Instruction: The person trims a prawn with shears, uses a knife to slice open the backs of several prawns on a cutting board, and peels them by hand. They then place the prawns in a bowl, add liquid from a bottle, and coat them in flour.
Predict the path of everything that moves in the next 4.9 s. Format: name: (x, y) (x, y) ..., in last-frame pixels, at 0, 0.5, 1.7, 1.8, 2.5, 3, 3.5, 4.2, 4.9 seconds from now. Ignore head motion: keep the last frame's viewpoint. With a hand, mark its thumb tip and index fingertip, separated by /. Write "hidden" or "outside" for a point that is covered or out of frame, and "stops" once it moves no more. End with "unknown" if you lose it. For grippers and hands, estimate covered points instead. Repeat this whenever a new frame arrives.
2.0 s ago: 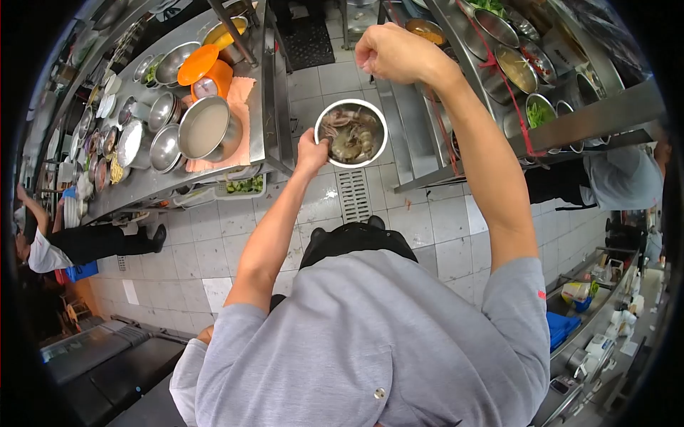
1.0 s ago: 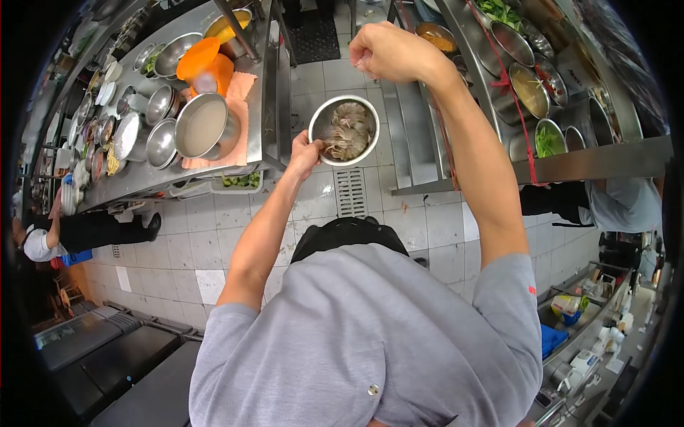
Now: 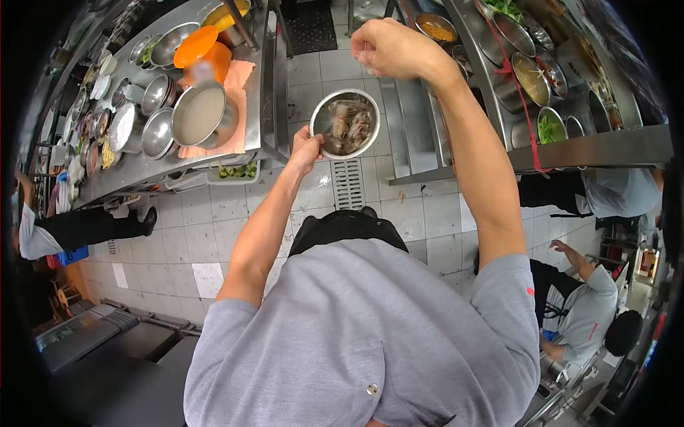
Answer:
steel bowl of prawns: (345, 124) (348, 135) (351, 137) (351, 141) (334, 176) (288, 224) (248, 246) (246, 237) (179, 242)
left hand: (323, 136)/(325, 131) (322, 141)/(323, 135) (328, 151)/(329, 146) (328, 153)/(328, 147) (315, 191)/(313, 184) (274, 238)/(273, 235) (239, 261)/(238, 257) (237, 254)/(237, 250) (183, 261)/(182, 261)
right hand: (365, 56)/(367, 55) (356, 59)/(359, 56) (386, 93)/(376, 89) (374, 110)/(367, 110) (331, 172)/(313, 167) (282, 227)/(269, 223) (242, 255)/(230, 251) (237, 258)/(231, 244) (179, 261)/(174, 254)

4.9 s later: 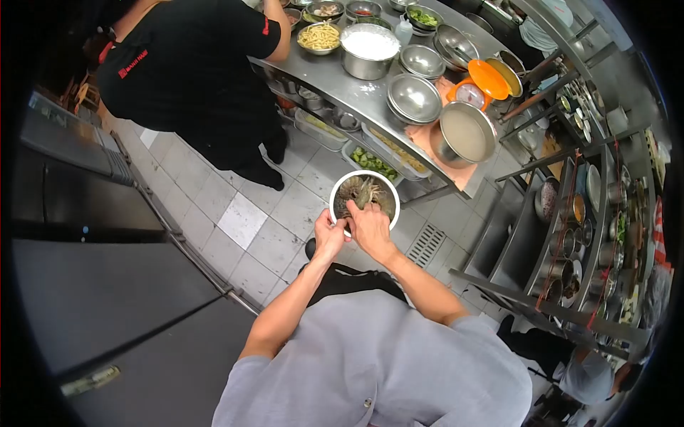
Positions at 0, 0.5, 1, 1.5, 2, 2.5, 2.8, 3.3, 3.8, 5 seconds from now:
steel bowl of prawns: (364, 203) (318, 104) (319, 65) (324, 67) stops
raw prawn: hidden hidden hidden (321, 56) (322, 36) (339, 31) (342, 36) (359, 22) (377, 24) (374, 29)
left hand: (343, 219)/(341, 218) (299, 118)/(297, 116) (302, 71)/(304, 70) (307, 66)/(303, 68) (324, 33)/(327, 40) (334, 38)/(341, 30) (336, 36)/(339, 31) (359, 16)/(352, 15) (378, 27)/(373, 21) (367, 25)/(370, 26)
right hand: (351, 219)/(354, 209) (310, 113)/(316, 102) (315, 65)/(321, 59) (322, 59)/(330, 56) (319, 39)/(325, 35) (340, 31)/(346, 32) (362, 61)/(368, 58) (375, 38)/(381, 34) (382, 20)/(389, 12) (376, 25)/(379, 23)

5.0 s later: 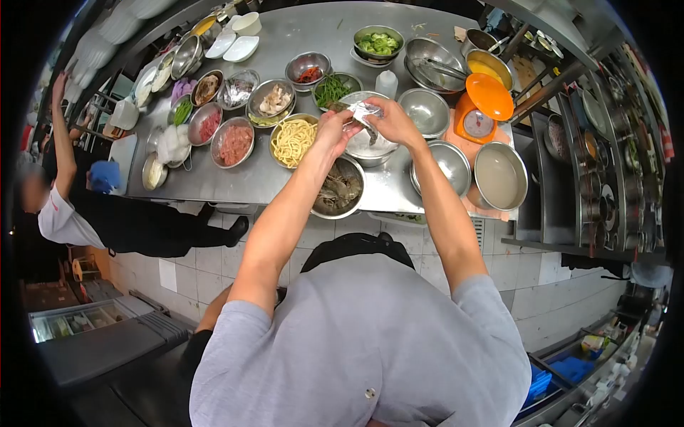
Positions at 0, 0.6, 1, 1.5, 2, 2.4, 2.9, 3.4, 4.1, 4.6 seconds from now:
raw prawn: (361, 115) (355, 116) (369, 131) (374, 121) (365, 140) (377, 127) (366, 115) (334, 191) stops
raw prawn: hidden hidden hidden hidden hidden (322, 179) (300, 171) (301, 160) (343, 121) (343, 106)
left hand: (348, 112)/(350, 109) (335, 111)/(341, 111) (324, 149)/(321, 141) (322, 168)/(331, 156) (321, 172)/(327, 160) (315, 181)/(312, 173) (290, 167)/(303, 160) (287, 156)/(302, 153) (337, 120)/(342, 109) (337, 101)/(333, 84)
right hand: (365, 114)/(362, 105) (361, 125)/(359, 107) (376, 130)/(372, 120) (377, 120)/(378, 111) (344, 143)/(367, 125) (364, 114)/(374, 111) (361, 122)/(373, 112) (339, 185)/(351, 173) (348, 127)/(353, 118) (369, 152)/(370, 142)

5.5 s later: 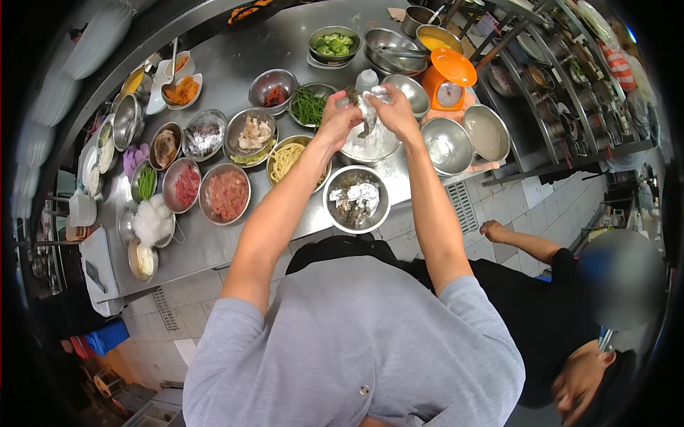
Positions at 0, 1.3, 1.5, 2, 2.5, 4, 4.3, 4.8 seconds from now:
raw prawn: (363, 110) (364, 136) (375, 128) (361, 145) (357, 142) (361, 196) stops
raw prawn: hidden hidden hidden hidden hidden (327, 184) (364, 114) (369, 114)
left hand: (360, 113)/(346, 93) (351, 199)/(352, 180) (352, 202)/(349, 188) (347, 191)/(343, 189) (346, 199)/(357, 178) (326, 193)/(326, 179) (360, 121)/(351, 110) (366, 111)/(360, 106)
right hand: (368, 97)/(377, 89) (366, 141)/(364, 132) (370, 127)/(373, 116) (351, 144)/(355, 137) (342, 146)/(357, 129) (377, 182)/(377, 170) (384, 129)/(380, 119) (377, 116)/(372, 105)

